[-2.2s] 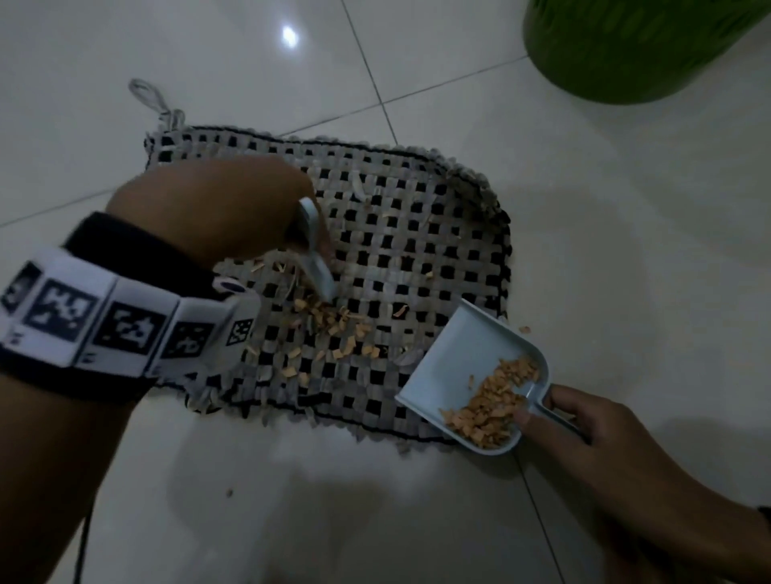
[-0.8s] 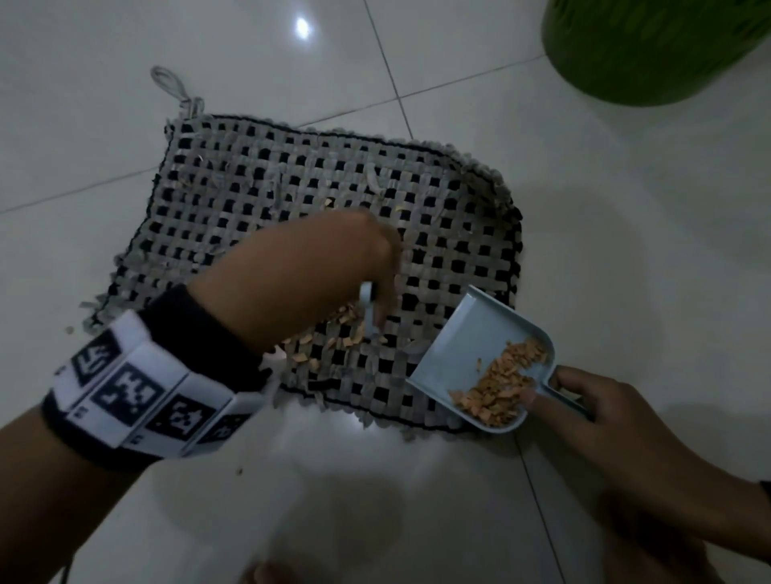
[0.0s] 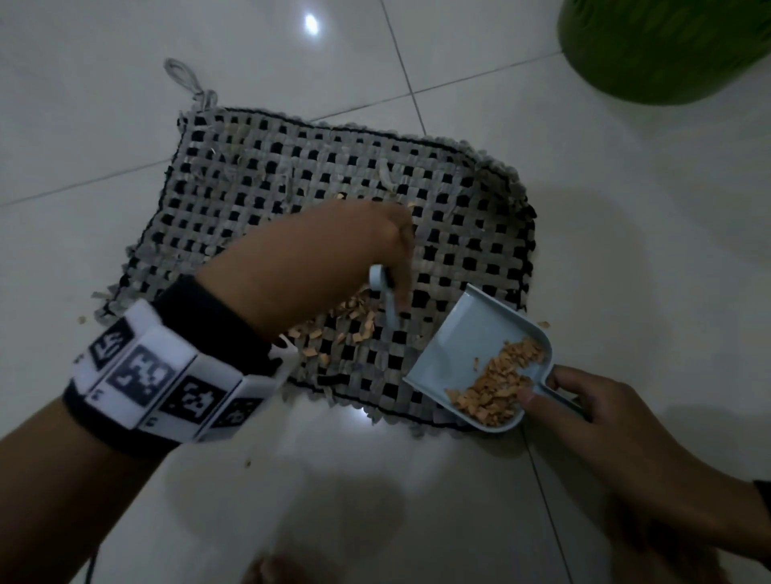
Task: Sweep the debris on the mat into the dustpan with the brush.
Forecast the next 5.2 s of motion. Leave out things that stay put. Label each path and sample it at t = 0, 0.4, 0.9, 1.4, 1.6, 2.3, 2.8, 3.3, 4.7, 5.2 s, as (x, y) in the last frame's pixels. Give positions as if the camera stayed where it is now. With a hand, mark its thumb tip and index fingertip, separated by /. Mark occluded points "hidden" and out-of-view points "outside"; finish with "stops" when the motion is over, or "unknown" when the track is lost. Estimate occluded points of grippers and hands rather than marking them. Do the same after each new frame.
small light blue hand brush: (385, 297) (356, 245) (308, 244) (390, 191) (338, 199) (286, 162) (293, 164) (318, 152) (361, 279) (387, 284)
light blue dustpan: (483, 360) (476, 349) (450, 293) (440, 290) (440, 290) (428, 294) (424, 297) (426, 295) (419, 313) (429, 313)
left hand: (376, 292)/(411, 302) (334, 238)/(376, 247) (288, 237)/(321, 250) (363, 187)/(399, 184) (316, 185)/(355, 193) (278, 165)/(297, 147) (273, 172)/(301, 160) (301, 151)/(321, 146) (364, 290)/(360, 302) (395, 292)/(389, 312)
right hand: (524, 394)/(512, 380) (514, 386)/(506, 378) (487, 317)/(484, 325) (472, 309)/(464, 316) (474, 307)/(462, 313) (468, 305)/(460, 315) (461, 306)/(455, 315) (463, 305)/(459, 319) (457, 320)/(460, 334) (461, 322)/(466, 339)

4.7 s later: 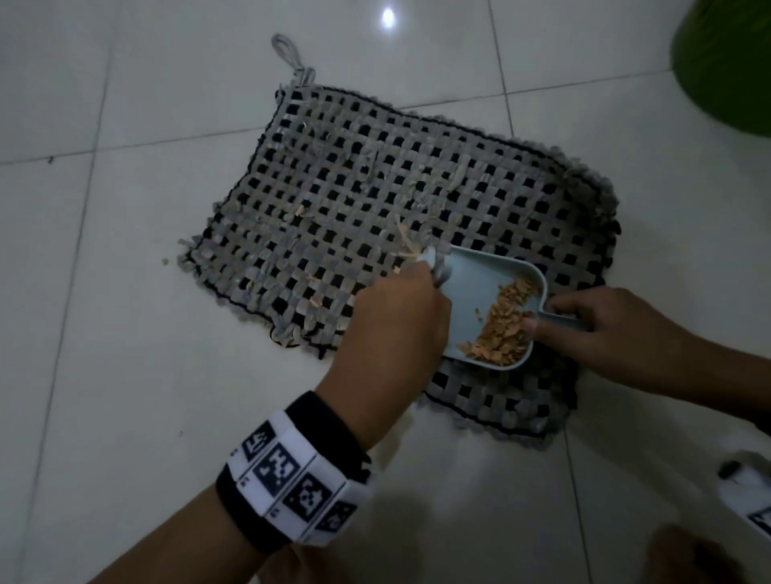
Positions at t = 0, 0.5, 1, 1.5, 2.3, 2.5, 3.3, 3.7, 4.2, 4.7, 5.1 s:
small light blue hand brush: (435, 265) (462, 273) (454, 272) (464, 268) (398, 228) (380, 216) (386, 213) (378, 201) (376, 214) (381, 179) (387, 172)
light blue dustpan: (487, 308) (496, 310) (491, 313) (493, 313) (465, 291) stops
pile of tan debris flakes: hidden hidden (491, 320) (495, 321) (473, 307) stops
left hand: (438, 276)/(429, 287) (470, 282)/(457, 302) (466, 281)/(450, 317) (477, 272)/(453, 311) (407, 234)/(402, 241) (393, 212)/(388, 230) (389, 202)/(392, 218) (382, 193)/(391, 212) (385, 181)/(392, 213) (385, 162)/(384, 185) (390, 164)/(389, 182)
right hand: (529, 321)/(523, 337) (530, 323)/(527, 342) (529, 328)/(521, 338) (524, 328)/(522, 341) (498, 308)/(501, 331) stops

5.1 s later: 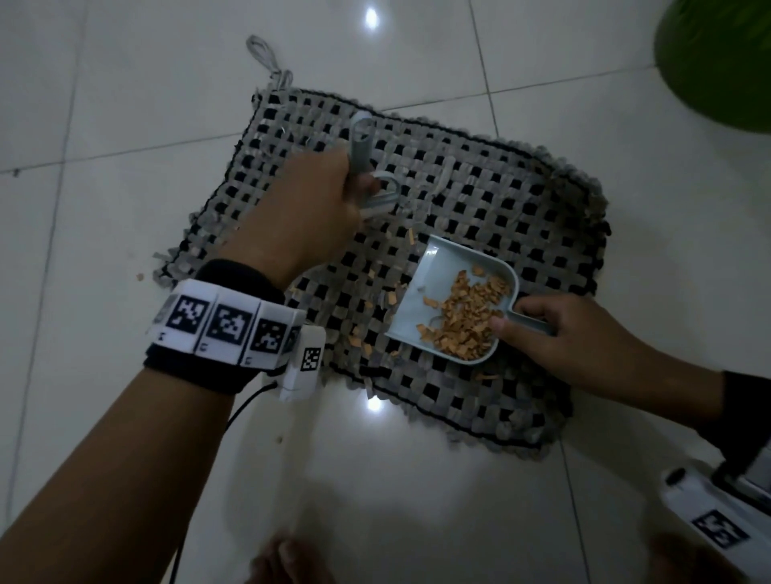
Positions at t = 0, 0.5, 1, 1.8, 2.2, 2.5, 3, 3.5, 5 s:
small light blue hand brush: (367, 178) (358, 212) (385, 206) (366, 211) (367, 227) (306, 234) (226, 269) (284, 297) (231, 204)
light blue dustpan: (457, 300) (455, 300) (455, 300) (458, 301) (455, 300) (456, 298) (382, 322) (360, 314) (309, 278)
pile of tan debris flakes: (464, 315) (464, 315) (464, 315) (468, 316) (466, 314) (466, 311) (390, 334) (370, 323) (318, 289)
left hand: (370, 170)/(371, 188) (366, 184)/(372, 211) (388, 203)/(383, 217) (369, 204)/(381, 218) (381, 212)/(385, 233) (321, 207)/(352, 230) (227, 242)/(240, 286) (295, 298)/(293, 351) (230, 194)/(239, 216)
right hand: (491, 319)/(496, 338) (491, 319)/(499, 341) (495, 320)/(495, 339) (499, 318)/(500, 335) (497, 319)/(491, 332) (493, 312)/(491, 324) (416, 335)/(428, 358) (388, 321)/(419, 351) (336, 288)/(363, 319)

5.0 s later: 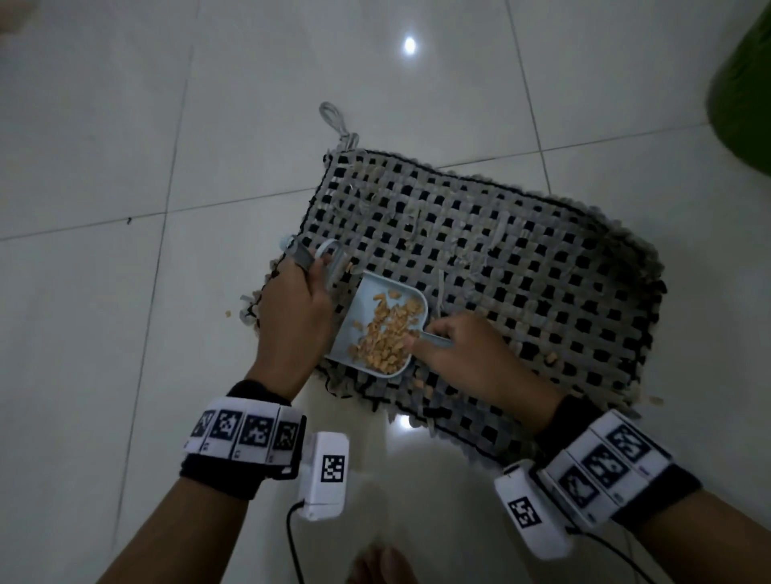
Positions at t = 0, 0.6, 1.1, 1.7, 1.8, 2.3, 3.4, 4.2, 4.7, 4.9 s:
small light blue hand brush: (317, 261) (315, 263) (311, 256) (300, 248) (314, 249) (298, 265) (325, 270) (307, 266) (343, 286) (342, 289)
left hand: (318, 255)/(321, 270) (308, 257)/(320, 271) (306, 251)/(322, 264) (297, 242)/(313, 244) (310, 241)/(321, 246) (289, 249)/(306, 263) (320, 256)/(325, 276) (300, 250)/(317, 267) (348, 285)/(348, 307) (345, 283)/(347, 307)

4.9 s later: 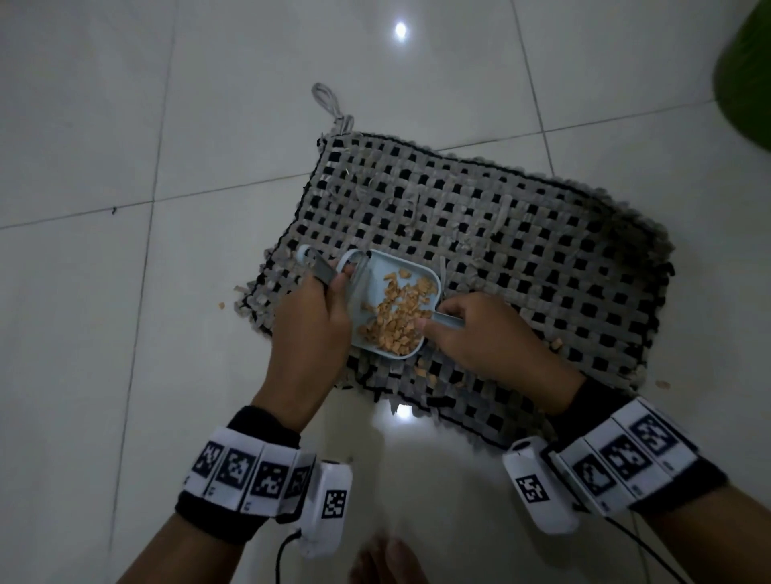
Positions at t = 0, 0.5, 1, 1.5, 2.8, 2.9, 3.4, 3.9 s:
small light blue hand brush: (341, 277) (373, 277) (388, 286) (400, 317) (484, 334) (458, 325) (489, 323) (465, 285)
light blue dustpan: (390, 305) (401, 306) (407, 307) (481, 329) (532, 384) stops
pile of tan debris flakes: (396, 315) (408, 315) (417, 316) (496, 347) (552, 396) stops
left hand: (344, 270)/(347, 295) (382, 272)/(383, 298) (397, 276)/(403, 293) (389, 308)/(420, 300) (491, 345)/(499, 333) (470, 334)/(481, 322) (501, 334)/(502, 347) (464, 291)/(470, 290)
right hand: (409, 319)/(434, 343) (414, 319)/(437, 343) (419, 320)/(437, 340) (511, 350)/(511, 366) (579, 407)/(573, 418) (585, 410)/(572, 416) (571, 407)/(578, 423) (572, 405)/(587, 430)

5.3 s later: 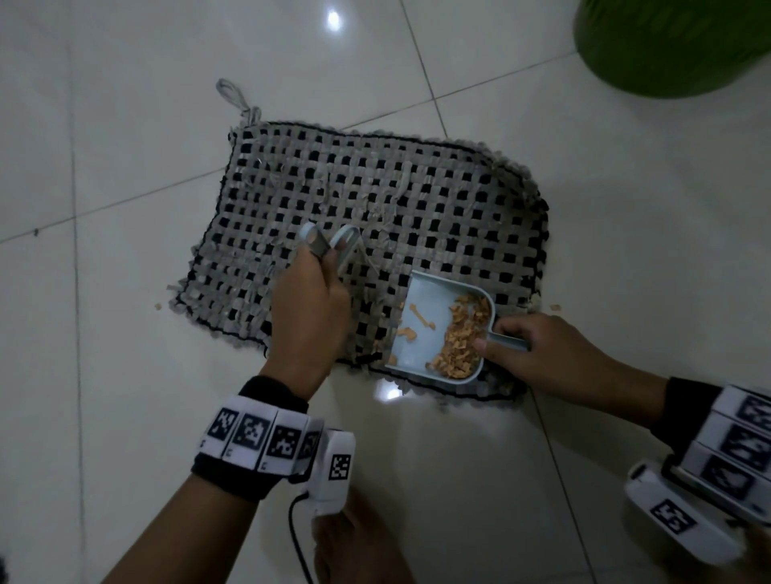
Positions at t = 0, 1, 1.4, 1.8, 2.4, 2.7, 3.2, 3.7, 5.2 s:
small light blue hand brush: (330, 247) (423, 304) (416, 293) (400, 284) (391, 296) (395, 284) (334, 294) (207, 293) (282, 293)
light blue dustpan: (442, 328) (454, 328) (452, 328) (452, 328) (443, 318) (432, 317) (394, 312) (325, 302) (357, 304)
pile of tan debris flakes: (460, 337) (464, 339) (464, 339) (467, 340) (454, 328) (439, 325) (405, 323) (339, 310) (369, 312)
left hand: (330, 253)/(340, 267) (436, 316)/(438, 301) (410, 302)/(414, 313) (403, 294)/(409, 310) (393, 292)/(399, 307) (399, 292)/(410, 278) (336, 286)/(357, 282) (200, 281)/(223, 292) (293, 293)/(302, 309)
right hand: (473, 339)/(486, 356) (476, 340)/(483, 352) (478, 341)/(483, 351) (485, 343)/(494, 355) (477, 335)/(481, 347) (458, 330)/(468, 347) (423, 324)/(434, 341) (349, 306)/(371, 327) (379, 311)/(399, 326)

